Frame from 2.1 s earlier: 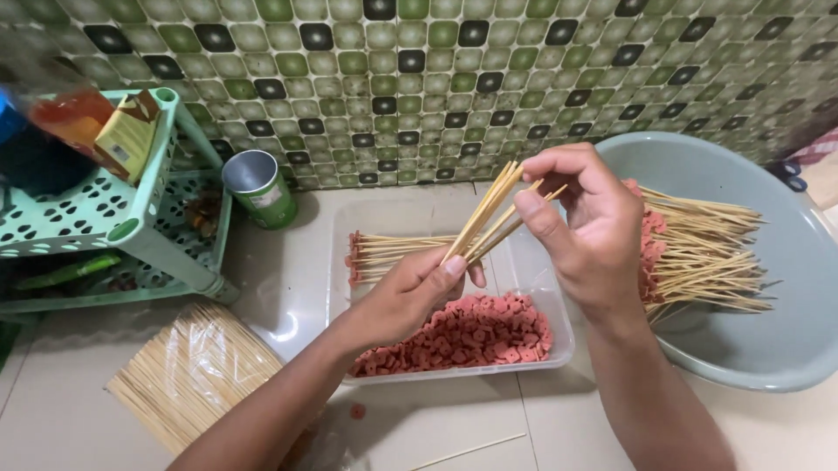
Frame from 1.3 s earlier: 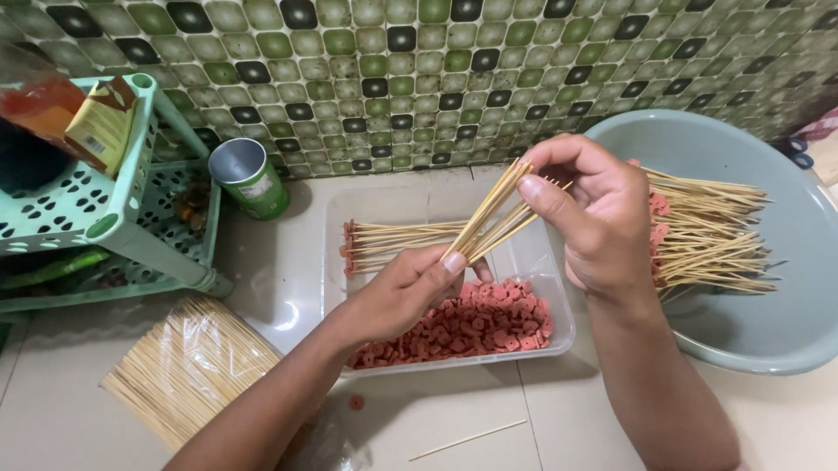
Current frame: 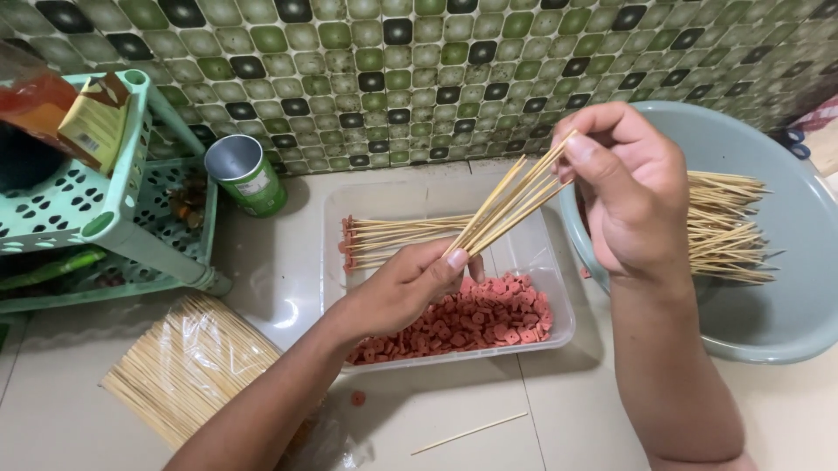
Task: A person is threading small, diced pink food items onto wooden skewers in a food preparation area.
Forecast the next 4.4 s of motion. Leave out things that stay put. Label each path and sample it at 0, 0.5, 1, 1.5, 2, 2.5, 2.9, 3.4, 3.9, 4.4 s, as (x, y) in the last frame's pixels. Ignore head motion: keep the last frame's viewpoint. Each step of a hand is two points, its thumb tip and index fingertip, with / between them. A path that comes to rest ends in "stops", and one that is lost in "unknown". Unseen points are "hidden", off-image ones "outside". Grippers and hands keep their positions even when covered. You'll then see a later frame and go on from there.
bunch of wooden skewers: (492, 220) (471, 195) (394, 172) (398, 183) (283, 175) (413, 214) (408, 213) (445, 220) (475, 208) (525, 213)
left hand: (461, 257)/(476, 283) (443, 233)/(457, 265) (367, 184)/(422, 219) (419, 198)/(433, 216) (299, 194)/(353, 212) (429, 244)/(444, 264) (434, 236)/(439, 265) (465, 261)/(454, 276) (455, 253)/(475, 279) (474, 307)/(491, 274)
right hand: (571, 143)/(567, 138) outside (409, 330)/(409, 323) (399, 322)/(406, 321) (486, 250)/(453, 237) (465, 246)/(420, 253) (451, 231)/(404, 224) (425, 241)/(407, 253) (457, 223)/(430, 242) (498, 242)/(477, 249)

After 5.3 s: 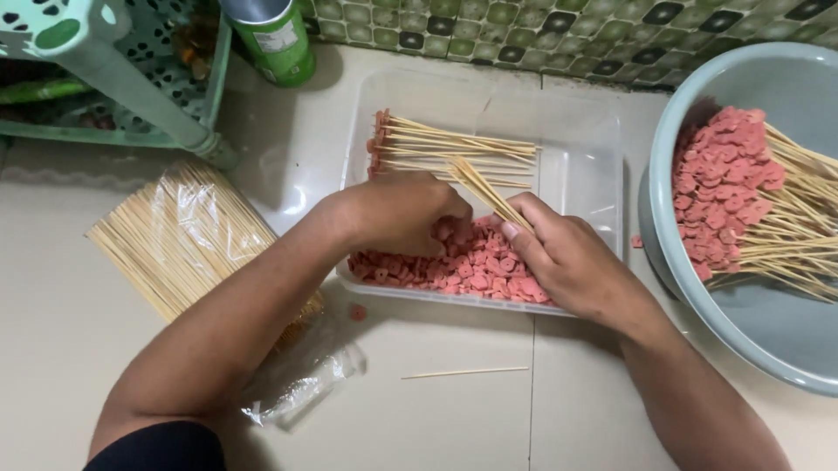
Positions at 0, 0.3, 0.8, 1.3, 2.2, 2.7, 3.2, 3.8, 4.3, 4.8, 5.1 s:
bunch of wooden skewers: (508, 213) (511, 209) (507, 204) (534, 184) (553, 173) (554, 175) (553, 175) (545, 176) (514, 185) (451, 111) (443, 117)
pink sausage slice: hidden hidden hidden hidden (479, 92) (488, 102) (479, 108) (466, 126) (431, 155) hidden hidden
left hand: (436, 252)/(451, 243) (447, 274)/(456, 260) (448, 267)/(459, 266) (464, 264)/(475, 262) (476, 108)/(474, 81) (478, 116)/(478, 102) (476, 105)/(482, 106) (525, 198)/(526, 186) (499, 285)/(489, 279) stops
right hand: (504, 226)/(490, 223) (515, 225)/(495, 215) (520, 224)/(490, 206) (536, 207)/(507, 187) (543, 198)/(537, 177) (543, 193)/(537, 176) (542, 195)/(535, 184) (535, 190)/(523, 197) (517, 205)/(516, 213) (463, 127)/(465, 130) (451, 129)/(456, 137)

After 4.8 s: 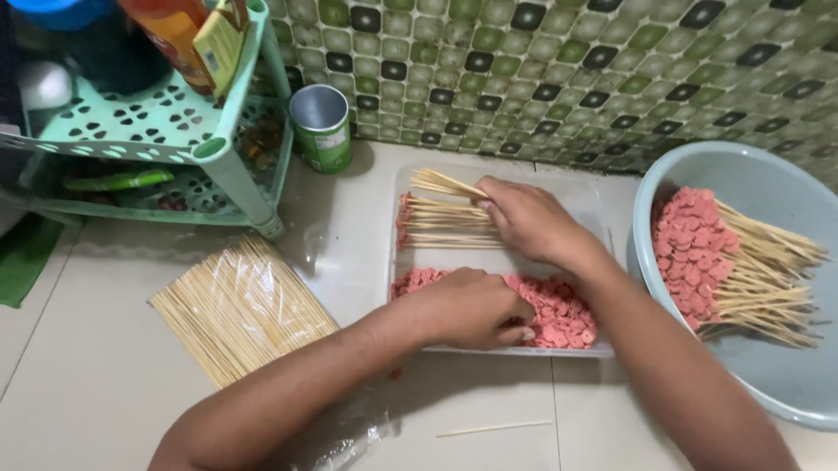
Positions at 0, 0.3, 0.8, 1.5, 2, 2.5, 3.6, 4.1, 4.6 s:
bunch of wooden skewers: (474, 194) (466, 198) (462, 197) (468, 189) (520, 256) (515, 260) (524, 252) (570, 233) (565, 245)
pink sausage slice: hidden hidden hidden hidden hidden hidden hidden (525, 235) (505, 184)
left hand: (522, 338)/(518, 334) (520, 336)/(517, 332) (519, 336)/(513, 333) (508, 295)/(502, 297) (477, 298)/(486, 293) (471, 320)/(484, 307) (473, 302)/(476, 299) (511, 239)/(513, 235) (492, 189)/(497, 186)
right hand: (485, 206)/(485, 208) (473, 208)/(477, 213) (470, 207)/(473, 210) (476, 206)/(480, 201) (526, 273)/(517, 269) (527, 276)/(515, 272) (533, 267)/(520, 262) (567, 243)/(551, 231) (555, 258)/(551, 245)

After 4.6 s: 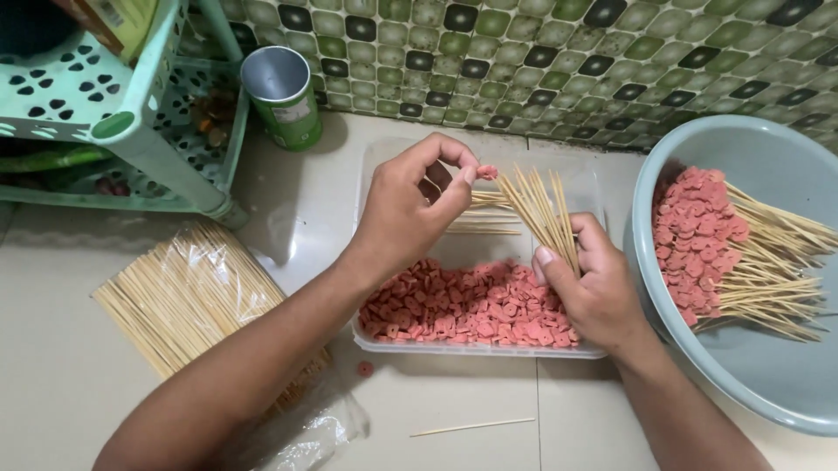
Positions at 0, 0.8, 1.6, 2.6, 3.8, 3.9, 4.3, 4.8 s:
bunch of wooden skewers: (555, 238) (556, 237) (553, 230) (511, 226) (446, 175) (444, 174) (444, 169) (494, 243)
pink sausage slice: (486, 171) (494, 179) (490, 186) (442, 197) hidden hidden hidden hidden
left hand: (470, 177)/(476, 173) (481, 182)/(485, 179) (484, 180)/(489, 179) (531, 365)/(519, 349) (525, 358)/(520, 347) (526, 361)/(520, 348) (524, 358)/(520, 346) (467, 284)/(472, 273)
right hand: (544, 253)/(540, 238) (540, 250)/(535, 244) (546, 246)/(534, 243) (516, 242)/(513, 244) (455, 187)/(457, 187) (454, 185)/(455, 184) (458, 185)/(460, 184) (505, 265)/(504, 265)

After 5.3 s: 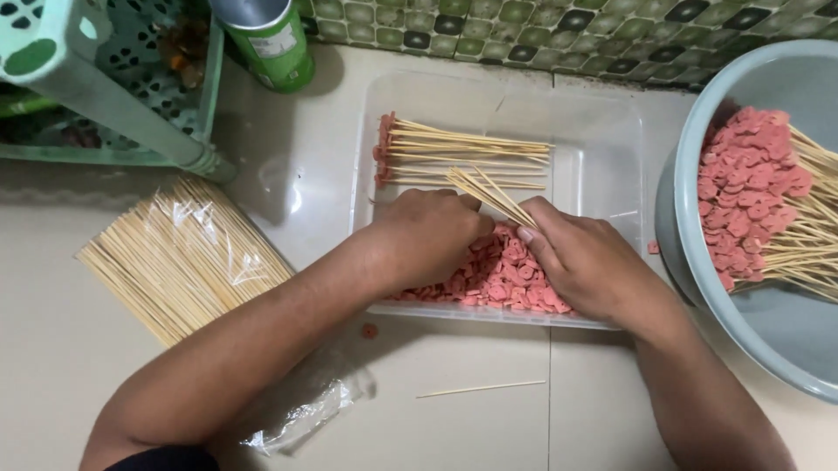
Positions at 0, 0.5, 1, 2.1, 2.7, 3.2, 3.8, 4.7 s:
bunch of wooden skewers: (511, 209) (529, 198) (572, 180) (594, 189) (587, 188) (585, 188) (572, 188) (586, 183)
pink sausage slice: hidden hidden (516, 235) (493, 102) (500, 106) (506, 113) (504, 118) (508, 123)
left hand: (454, 246)/(473, 238) (449, 253)/(467, 243) (500, 244)/(513, 225) (493, 120)/(495, 88) (493, 121)/(491, 99) (498, 128)/(493, 113) (495, 132)/(494, 121) (494, 122)/(502, 98)
right hand: (529, 235)/(518, 233) (539, 220)/(519, 210) (569, 195)/(548, 184) (573, 199)/(572, 183) (566, 196)/(562, 183) (567, 198)/(563, 183) (563, 205)/(561, 184) (569, 199)/(565, 182)

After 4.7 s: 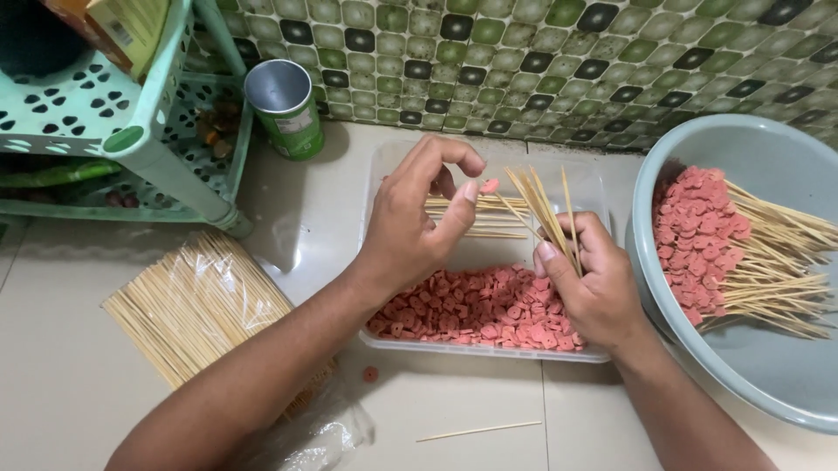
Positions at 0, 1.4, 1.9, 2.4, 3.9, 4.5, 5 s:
bunch of wooden skewers: (555, 233) (463, 171) (455, 173) (449, 170) (502, 254) (506, 256) (508, 248)
left hand: (474, 185)/(480, 168) (532, 369)/(515, 344) (531, 368)/(517, 346) (531, 361)/(520, 348) (448, 302)/(463, 326) (424, 304)/(444, 328) (441, 324)/(448, 328)
right hand: (543, 246)/(539, 233) (479, 189)/(473, 189) (480, 191)/(464, 181) (466, 183)/(460, 183) (511, 273)/(507, 272) (514, 274)/(510, 270) (515, 268)/(507, 261)

